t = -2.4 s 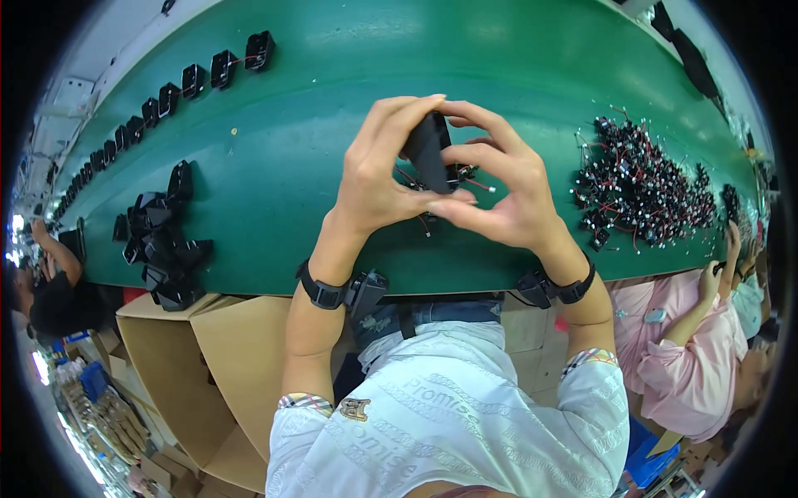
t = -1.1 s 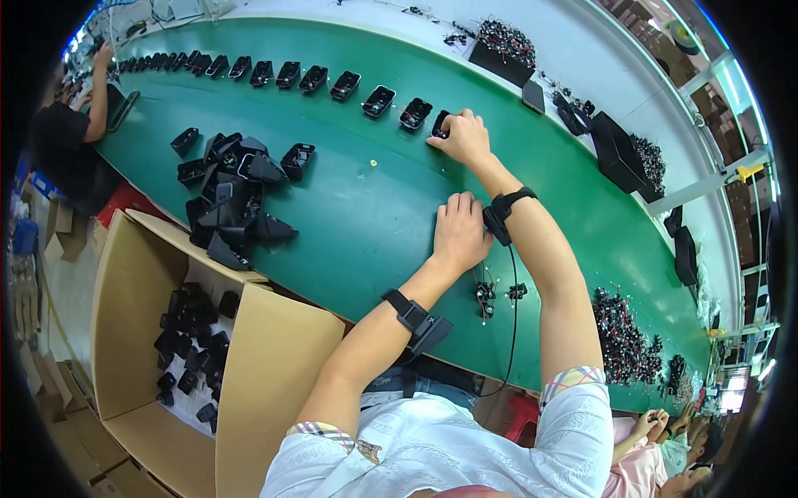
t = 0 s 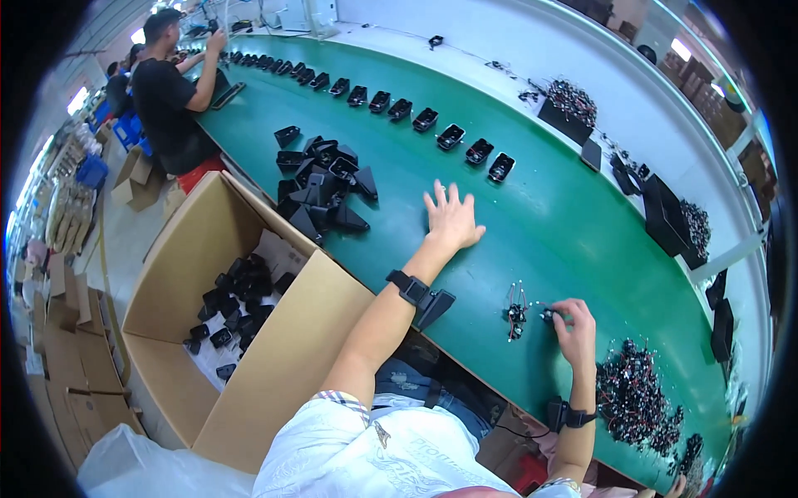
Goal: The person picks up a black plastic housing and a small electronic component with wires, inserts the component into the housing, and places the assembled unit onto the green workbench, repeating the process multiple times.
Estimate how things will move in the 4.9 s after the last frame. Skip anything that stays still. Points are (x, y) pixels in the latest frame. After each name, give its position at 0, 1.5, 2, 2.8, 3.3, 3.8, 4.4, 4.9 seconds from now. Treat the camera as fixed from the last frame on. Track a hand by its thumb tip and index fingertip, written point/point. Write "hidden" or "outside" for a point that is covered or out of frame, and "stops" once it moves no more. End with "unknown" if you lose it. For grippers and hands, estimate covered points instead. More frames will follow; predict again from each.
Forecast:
black plastic housing: hidden (554, 269) (549, 261) (571, 278) (573, 285) (571, 290) (565, 281) (555, 289)
small wired electronic component: (547, 315) (560, 302) (567, 299) (578, 292) (576, 290) (575, 293) (561, 300) (547, 307)
left hand: (476, 229)/(465, 201) (559, 292)/(566, 265) (550, 288)/(557, 256) (557, 311)/(570, 258) (556, 316)/(577, 269) (553, 320)/(578, 277) (554, 260)/(557, 292) (537, 257)/(551, 296)
right hand: (557, 317)/(557, 305) (560, 305)/(555, 289) (577, 303)/(576, 297) (576, 298)/(580, 292) (574, 295)/(580, 293) (569, 296)/(575, 297) (555, 308)/(565, 292) (535, 322)/(552, 298)

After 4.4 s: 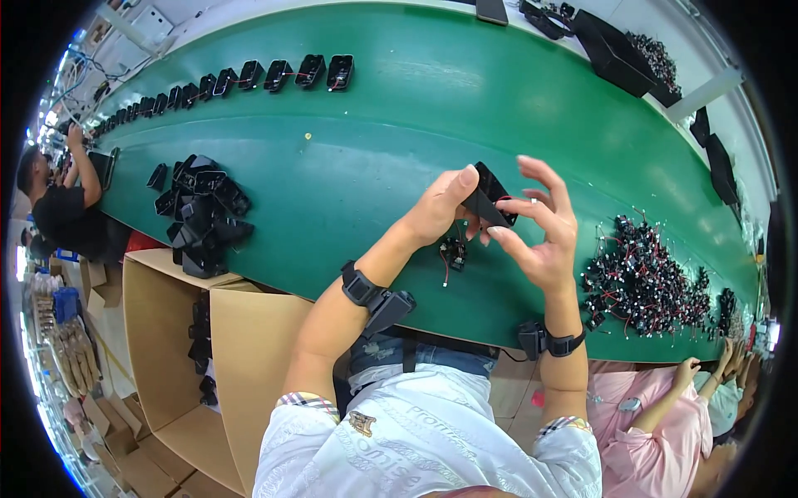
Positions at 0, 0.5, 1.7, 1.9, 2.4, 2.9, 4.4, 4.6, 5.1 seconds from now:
black plastic housing: (489, 197) (476, 217) (458, 219) (447, 98) (374, 71) (367, 73) stops
small wired electronic component: (500, 214) (480, 233) hidden hidden hidden hidden hidden hidden hidden
small wired electronic component: hidden hidden hidden (475, 219) (475, 219) (475, 219) (504, 218) stops
left hand: (465, 166)/(497, 199) (437, 173)/(490, 207) (453, 146)/(496, 188) (407, 115)/(445, 147) (410, 118)/(424, 143) (422, 129)/(418, 137) (445, 174)/(445, 151) (476, 201)/(490, 160) (488, 219)/(500, 160)
right hand: (498, 225)/(504, 199) (473, 256)/(484, 219) (465, 244)/(469, 215) (452, 127)/(458, 106) (382, 91)/(387, 77) (435, 144)/(439, 121) (505, 215)/(510, 211) (509, 210)/(512, 207) (506, 216)/(507, 212)

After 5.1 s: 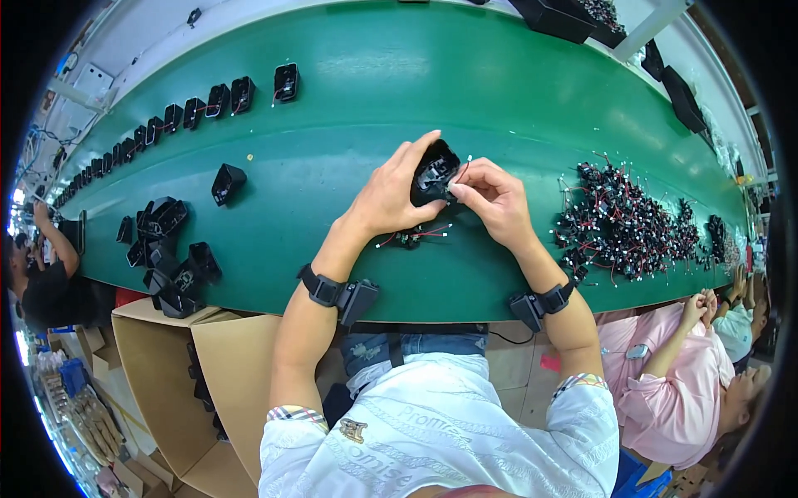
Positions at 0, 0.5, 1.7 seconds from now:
black plastic housing: (434, 173) (430, 179) (454, 190)
left hand: (437, 198)/(434, 135) (441, 211)/(447, 140) (458, 216)/(460, 150)
right hand: (454, 190)/(454, 185) (461, 207)/(461, 202) (454, 200)/(461, 192)

